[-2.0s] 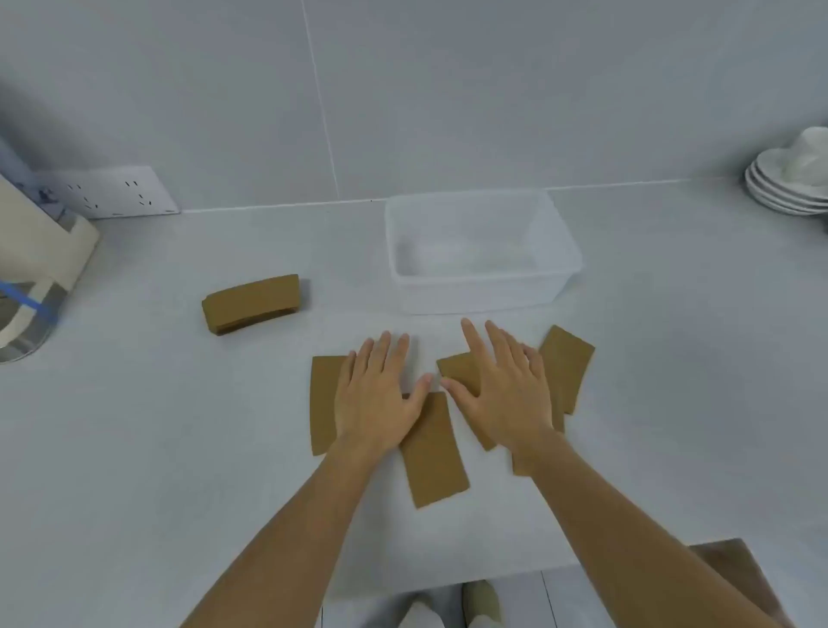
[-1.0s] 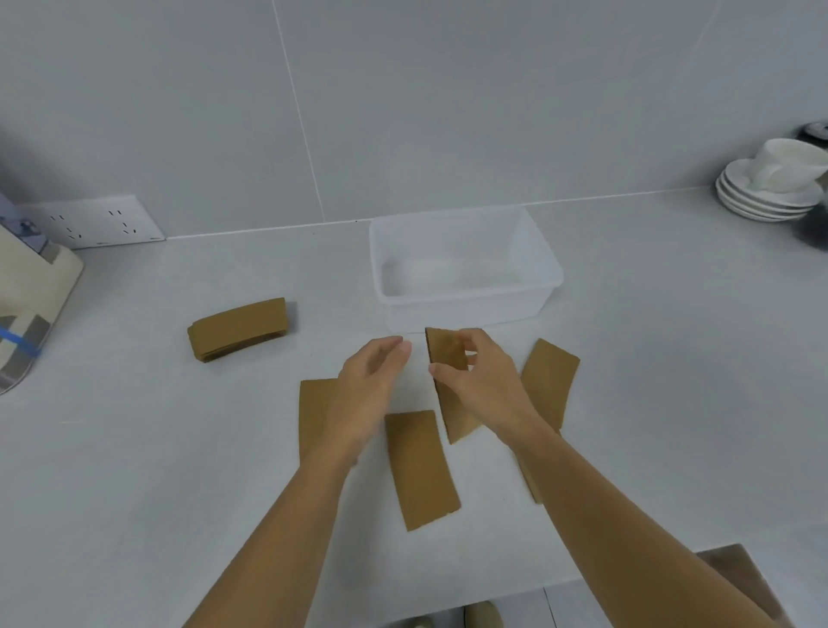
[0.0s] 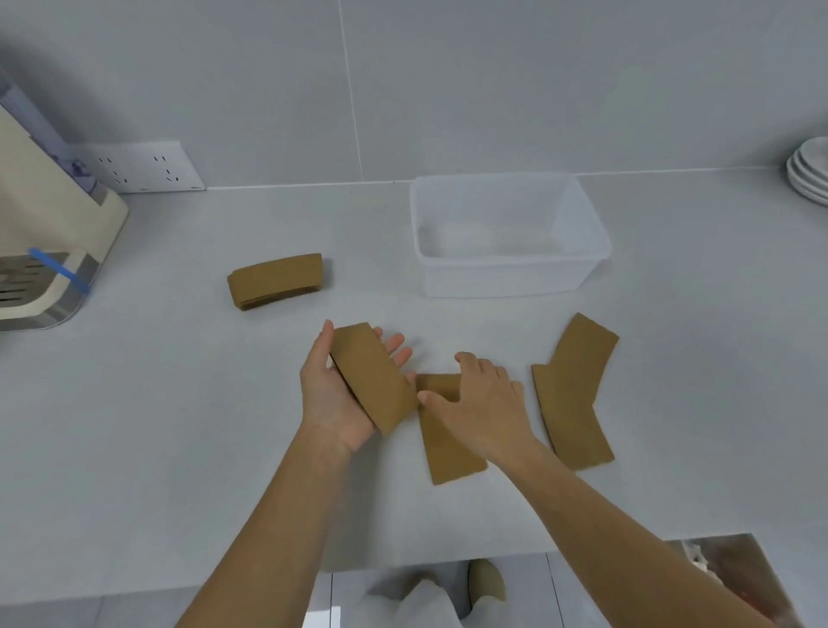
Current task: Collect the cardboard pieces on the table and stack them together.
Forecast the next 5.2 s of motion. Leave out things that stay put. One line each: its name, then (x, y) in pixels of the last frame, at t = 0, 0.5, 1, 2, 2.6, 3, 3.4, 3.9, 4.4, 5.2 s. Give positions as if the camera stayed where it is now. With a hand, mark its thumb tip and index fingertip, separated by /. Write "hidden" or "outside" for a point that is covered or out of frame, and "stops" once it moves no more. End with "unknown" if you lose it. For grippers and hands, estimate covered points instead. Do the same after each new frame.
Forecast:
brown cardboard sleeve: (373, 377) (348, 384) (341, 396) hidden hidden hidden hidden hidden hidden hidden
brown cardboard sleeve: (449, 430) (438, 414) (380, 372) (250, 415) (260, 406) (307, 373) hidden hidden hidden hidden
brown cardboard sleeve: (352, 375) (352, 375) (352, 375) (352, 375) (361, 368) (347, 318) (372, 342) (463, 355) (460, 352) (457, 348)
brown cardboard sleeve: (572, 417) (572, 417) (572, 417) (572, 417) (572, 417) (572, 417) (572, 417) (572, 417) (572, 417) (522, 307)
left hand: (335, 320)/(389, 329) (313, 330)/(357, 335) (312, 339)/(358, 342) (246, 358)/(276, 370) (251, 353)/(281, 364) (284, 318)/(327, 332) (360, 307)/(394, 315) (465, 310)/(480, 324) (457, 308)/(466, 319) (435, 293)/(472, 310)
right hand: (420, 387)/(458, 350) (430, 434)/(444, 370) (372, 381)/(394, 317) (339, 360)/(377, 341) (367, 392)/(377, 353) (334, 337)/(359, 309) (370, 366)/(378, 347) (471, 362)/(475, 351) (522, 407)/(573, 377) (498, 321)/(520, 299)

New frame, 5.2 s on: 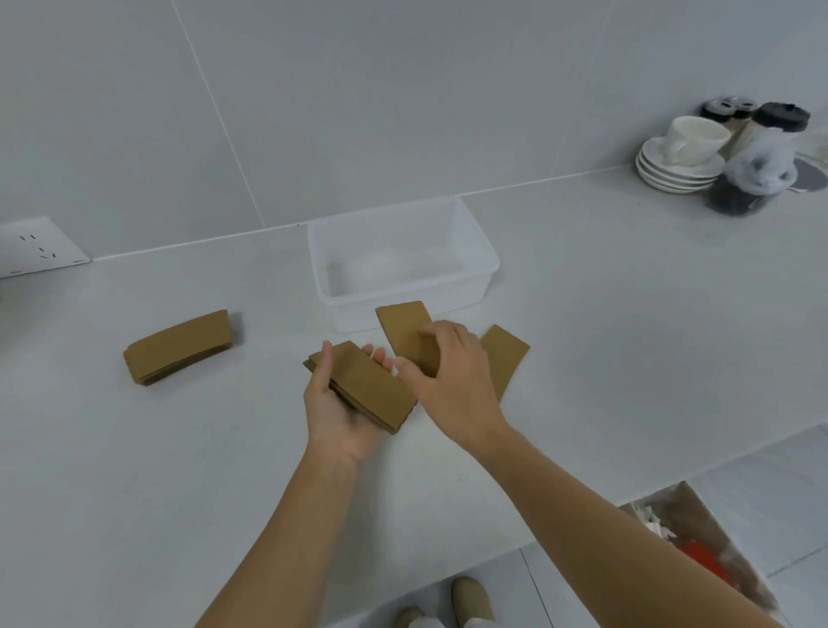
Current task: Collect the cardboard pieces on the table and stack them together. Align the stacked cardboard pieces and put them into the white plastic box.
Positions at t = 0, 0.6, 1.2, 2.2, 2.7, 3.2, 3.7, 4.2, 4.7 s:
brown cardboard sleeve: (413, 337) (386, 391) (396, 400) (365, 379) hidden hidden hidden hidden hidden
brown cardboard sleeve: (499, 359) (499, 359) (499, 359) (381, 342) (366, 377) (374, 393) (393, 427) (323, 431) (179, 365)
left hand: (334, 336)/(379, 343) (384, 353)/(409, 359) (392, 355)/(403, 362) (354, 330)/(398, 327) (361, 338)/(380, 341) (349, 342)/(368, 346) (422, 382)/(415, 376) (349, 377)/(361, 367) (98, 344)/(179, 347)
right hand: (398, 352)/(419, 326) (373, 406)/(382, 381) (456, 365)/(511, 355) (385, 375)/(380, 332) (367, 386)/(361, 370) (400, 357)/(400, 352) (399, 354)/(395, 344) (326, 381)/(319, 369) (208, 327)/(207, 314)

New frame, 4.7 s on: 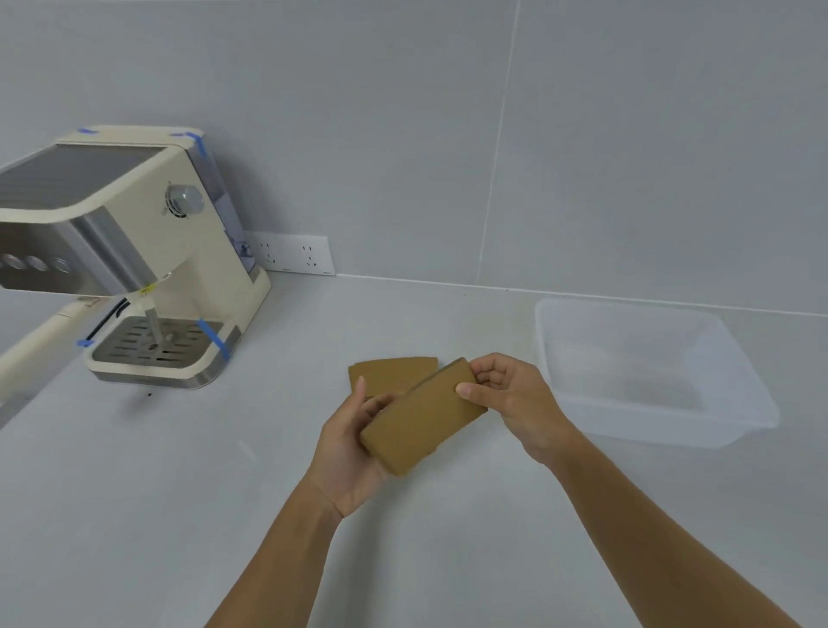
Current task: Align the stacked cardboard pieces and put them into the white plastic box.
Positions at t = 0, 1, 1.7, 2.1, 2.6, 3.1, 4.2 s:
brown cardboard sleeve: (423, 417) (394, 353) (397, 373) (399, 375) (393, 376) (390, 397) (389, 403)
left hand: (373, 376)/(418, 395) (358, 359)/(363, 354) (365, 373)/(355, 372) (376, 356)/(348, 370) (383, 382)/(377, 366) (375, 384)/(364, 354) (350, 363)/(370, 359)
right hand: (455, 389)/(458, 377) (425, 340)/(435, 341) (424, 360)/(438, 362) (421, 357)/(440, 363) (412, 368)/(411, 367) (401, 384)/(410, 354) (416, 361)/(412, 355)

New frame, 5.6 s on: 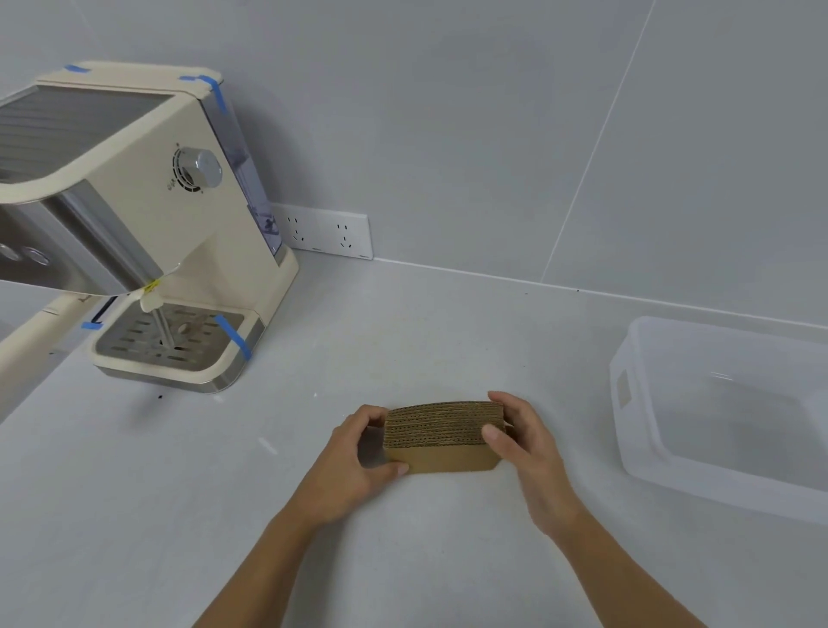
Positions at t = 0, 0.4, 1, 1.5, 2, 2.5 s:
brown cardboard sleeve: (442, 457) (444, 454) (511, 383) (779, 321) (748, 395) (720, 384)
stack of brown cardboard sleeves: (444, 435) (444, 434) (512, 370) (786, 318) (748, 396) (720, 388)
left hand: (411, 465)/(402, 423) (407, 461)/(403, 422) (465, 396)/(455, 348) (721, 315)/(707, 277) (707, 383)/(682, 382) (678, 373)/(663, 379)
right hand: (480, 429)/(481, 397) (484, 457)/(485, 410) (567, 389)/(588, 346) outside (811, 409)/(788, 406) (768, 392)/(774, 396)

